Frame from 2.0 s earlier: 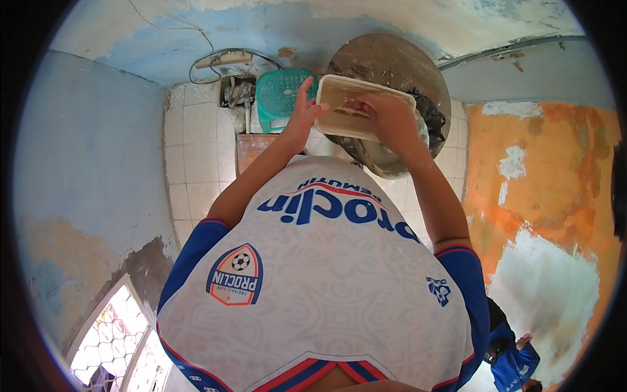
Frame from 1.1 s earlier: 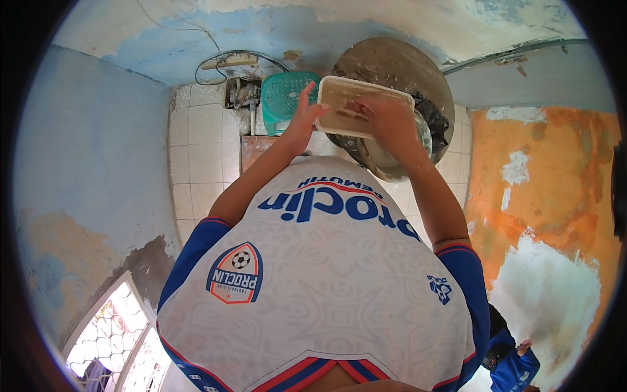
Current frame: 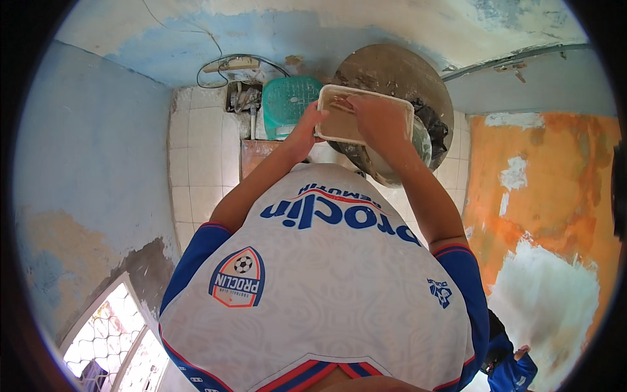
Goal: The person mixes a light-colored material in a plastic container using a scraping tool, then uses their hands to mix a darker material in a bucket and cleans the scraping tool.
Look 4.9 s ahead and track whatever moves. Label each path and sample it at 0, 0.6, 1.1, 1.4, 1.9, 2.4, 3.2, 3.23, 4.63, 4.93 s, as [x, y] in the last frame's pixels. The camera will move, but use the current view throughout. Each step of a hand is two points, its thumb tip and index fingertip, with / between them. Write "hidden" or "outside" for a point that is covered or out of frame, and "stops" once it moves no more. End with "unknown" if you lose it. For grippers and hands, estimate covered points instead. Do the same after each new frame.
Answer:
red plastic scraper: [344, 104] [348, 102] [349, 106] [347, 101] [353, 117] [356, 117] [344, 124] stops
left hand: [325, 110]/[329, 99] [327, 109]/[332, 98] [326, 108]/[329, 95] [325, 107]/[329, 95] [324, 108]/[328, 94] [324, 115]/[326, 97] [321, 119]/[321, 100] [321, 120]/[322, 100] [323, 123]/[325, 103] [328, 123]/[328, 103]
right hand: [358, 111]/[348, 103] [361, 112]/[350, 103] [356, 113]/[345, 106] [359, 112]/[345, 104] [361, 122]/[349, 117] [366, 122]/[356, 115] [354, 124]/[349, 118] [355, 123]/[350, 117] [359, 120]/[353, 112] [357, 127]/[351, 119]

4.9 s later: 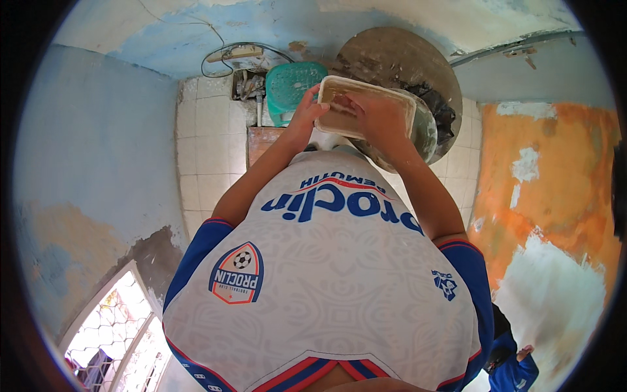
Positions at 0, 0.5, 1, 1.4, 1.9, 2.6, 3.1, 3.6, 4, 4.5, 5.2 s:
white rectangular plastic container: [364, 109] [382, 106] [397, 114] [399, 121] [401, 119] [403, 119] [401, 118] [401, 119] [400, 117] [400, 118] [404, 115]
red plastic scraper: [344, 104] [376, 99] [392, 117] [387, 109] [390, 114] [398, 120] [400, 111] [395, 114] [390, 121] [389, 107] [404, 121]
left hand: [324, 106]/[325, 87] [342, 105]/[340, 85] [360, 114]/[357, 97] [365, 122]/[358, 102] [367, 122]/[361, 101] [368, 121]/[360, 99] [366, 122]/[358, 100] [366, 120]/[359, 100] [364, 121]/[357, 99] [365, 121]/[357, 100] [368, 115]/[364, 97]
right hand: [354, 109]/[348, 101] [387, 101]/[379, 94] [405, 111]/[394, 106] [398, 115]/[389, 107] [402, 115]/[394, 108] [409, 123]/[398, 116] [408, 122]/[399, 115] [406, 120]/[395, 112] [401, 119]/[391, 113] [398, 119]/[390, 108] [416, 123]/[406, 116]

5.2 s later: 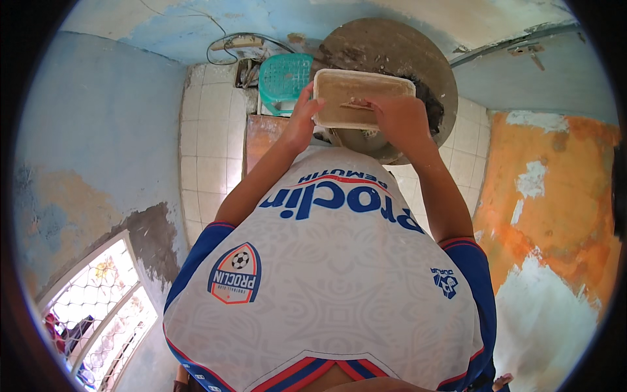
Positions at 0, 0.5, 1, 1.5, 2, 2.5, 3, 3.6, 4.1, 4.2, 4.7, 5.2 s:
white rectangular plastic container: [364, 100] [365, 105] [364, 103] [362, 103] [366, 103] [365, 97] [361, 61] [370, 47] [362, 40] [362, 41] [359, 36] [358, 41]
red plastic scraper: [361, 105] [363, 101] [359, 96] [362, 90] [361, 93] [366, 101] [372, 78] [409, 56] [378, 70] [378, 72] [413, 68] [410, 78]
left hand: [320, 98]/[325, 82] [322, 105]/[323, 84] [320, 104]/[322, 84] [321, 103]/[322, 88] [323, 101]/[325, 86] [324, 93]/[326, 80] [314, 61]/[312, 41] [330, 40]/[335, 31] [324, 36]/[321, 30] [323, 35]/[320, 29] [318, 33]/[317, 25] [313, 37]/[319, 30]
right hand: [375, 108]/[364, 100] [378, 108]/[366, 102] [373, 103]/[365, 95] [378, 97]/[372, 88] [371, 103]/[364, 94] [385, 104]/[379, 98] [389, 99]/[380, 86] [415, 74]/[426, 78] [392, 83]/[398, 88] [391, 85]/[397, 90] [427, 88]/[437, 92] [423, 98]/[432, 104]

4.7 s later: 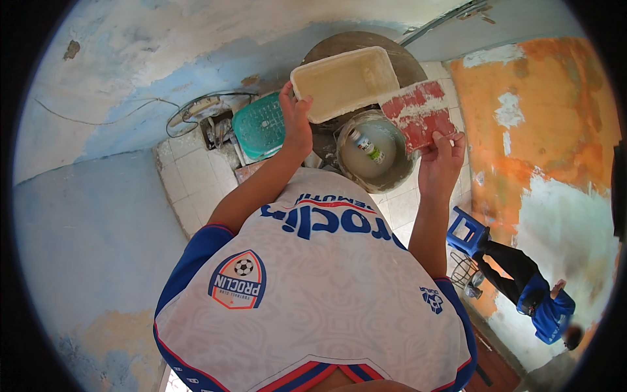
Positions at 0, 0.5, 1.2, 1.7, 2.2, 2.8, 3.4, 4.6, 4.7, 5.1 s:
white rectangular plastic container: [345, 83] [347, 90] [335, 100] [335, 96] [351, 106] [396, 133] [398, 140] [393, 123] stops
red plastic scraper: [418, 115] [415, 121] [418, 104] [418, 98] [434, 106] [474, 124] [496, 122] [447, 162] [447, 164] [454, 175]
left hand: [307, 98]/[293, 82] [304, 104]/[298, 88] [290, 119]/[290, 96] [289, 112]/[297, 91] [302, 113]/[305, 91] [357, 148]/[349, 118] [365, 163]/[351, 139] [352, 134]/[358, 120] [352, 132]/[358, 118] [356, 130]/[358, 118]
right hand: [437, 133]/[446, 134] [432, 138]/[441, 142] [436, 119]/[446, 122] [439, 117]/[448, 121] [451, 126]/[461, 128] [488, 138]/[496, 139] [507, 135]/[513, 134] [467, 162]/[473, 167] [468, 164]/[474, 169] [472, 175]/[481, 179]

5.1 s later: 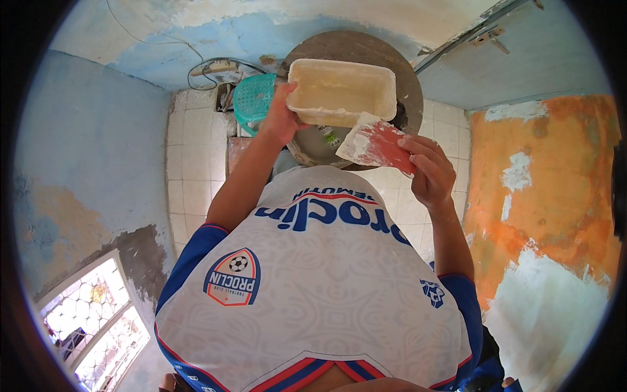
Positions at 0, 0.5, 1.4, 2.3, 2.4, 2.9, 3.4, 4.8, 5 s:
white rectangular plastic container: [342, 92] [337, 99] [339, 100] [356, 103] [352, 104] [348, 99] [346, 98] [341, 101] [340, 98]
red plastic scraper: [376, 144] [416, 116] [399, 107] [375, 126] [383, 118] [378, 105] [364, 114] [362, 107] [355, 121]
left hand: [291, 82]/[308, 83] [294, 102]/[290, 86] [307, 113]/[282, 89] [329, 112]/[303, 89] [321, 112]/[299, 92] [314, 105]/[299, 98] [311, 107]/[296, 99] [305, 105]/[294, 98] [303, 103]/[292, 97]
right hand: [407, 156]/[413, 157] [438, 135]/[440, 124] [410, 79]/[403, 77] [390, 102]/[383, 98] [402, 96]/[395, 88] [382, 133]/[373, 119] [376, 141]/[366, 129] [391, 116]/[386, 108] [380, 126]/[370, 119]

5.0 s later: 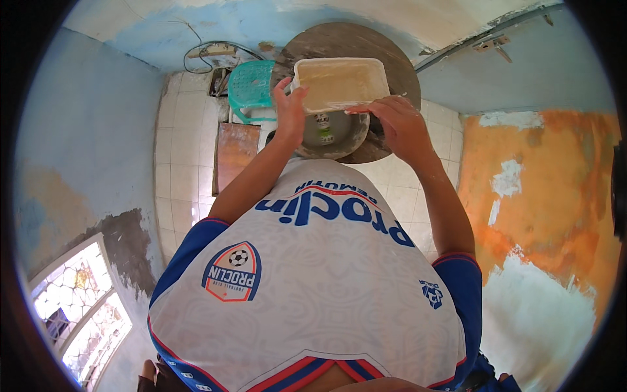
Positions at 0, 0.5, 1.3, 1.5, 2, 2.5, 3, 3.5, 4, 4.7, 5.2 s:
white rectangular plastic container: [340, 85] [344, 92] [314, 73] [314, 79] [300, 66] [315, 47] [321, 51] [317, 57] stops
red plastic scraper: [355, 107] [360, 109] [326, 71] [328, 58] [311, 70] [328, 60] [352, 118] [349, 126] [342, 111] stops
left hand: [302, 87]/[291, 81] [302, 96]/[296, 80] [275, 84]/[283, 73] [273, 85]/[280, 71] [264, 74]/[269, 61] [282, 48]/[288, 44] [296, 54]/[294, 53] [287, 60]/[278, 60] [262, 107]/[250, 104] [268, 114]/[260, 108] [286, 94]/[281, 87]
right hand: [380, 114]/[370, 106] [392, 112]/[386, 102] [359, 82]/[350, 71] [367, 72]/[359, 59] [347, 80]/[340, 68] [357, 76]/[352, 66] [360, 133]/[364, 130] [354, 137]/[359, 133] [332, 124]/[335, 113] [320, 134]/[327, 115] [327, 134]/[329, 112]

